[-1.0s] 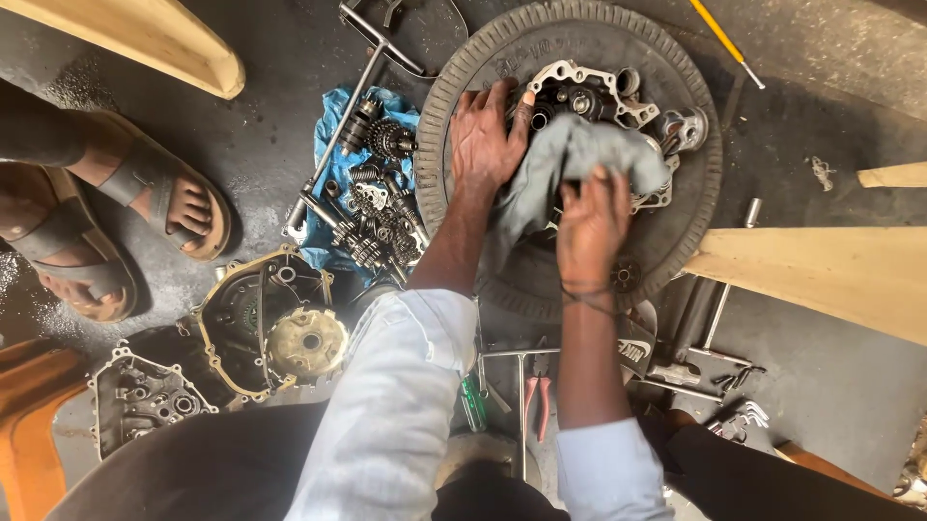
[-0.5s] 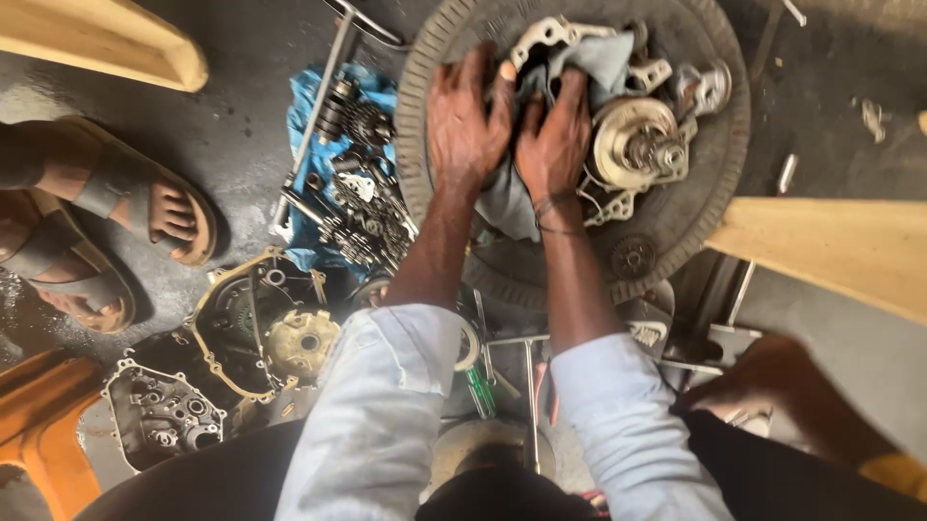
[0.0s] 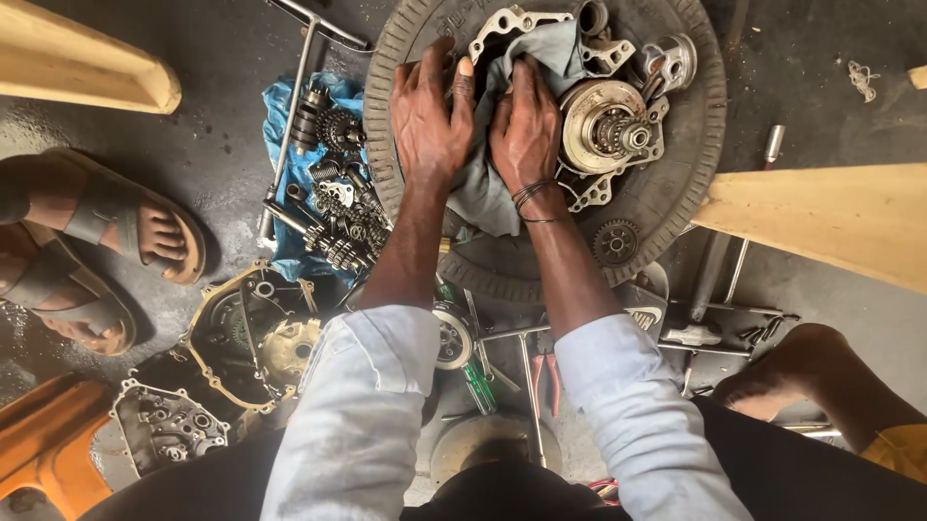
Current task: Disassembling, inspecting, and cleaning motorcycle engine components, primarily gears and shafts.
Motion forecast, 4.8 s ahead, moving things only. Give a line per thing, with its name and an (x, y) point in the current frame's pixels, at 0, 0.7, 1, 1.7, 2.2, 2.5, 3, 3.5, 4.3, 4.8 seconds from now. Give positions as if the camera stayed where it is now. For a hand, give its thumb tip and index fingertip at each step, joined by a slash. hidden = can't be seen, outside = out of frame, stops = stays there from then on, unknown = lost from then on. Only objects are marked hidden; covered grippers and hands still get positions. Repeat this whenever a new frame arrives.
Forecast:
grey cleaning rag: (507, 123) (506, 113) (498, 132) (505, 135) (501, 168) (511, 155) (601, 287) (560, 177) (556, 211) (557, 197)
left hand: (466, 62)/(448, 39) (465, 63)/(447, 37) (464, 56)/(446, 32) (457, 56)/(437, 32) (459, 47)/(440, 27) (462, 44)/(434, 23) (461, 45)/(444, 34) (460, 50)/(440, 37) (457, 54)/(441, 35) (448, 52)/(442, 27)
right hand: (516, 97)/(520, 58) (516, 97)/(529, 46) (508, 133)/(504, 81) (521, 94)/(530, 41) (520, 126)/(521, 117) (508, 163)/(504, 137) (652, 246)/(628, 231) (518, 183)/(508, 151) (505, 190)/(501, 154) (530, 165)/(525, 156)

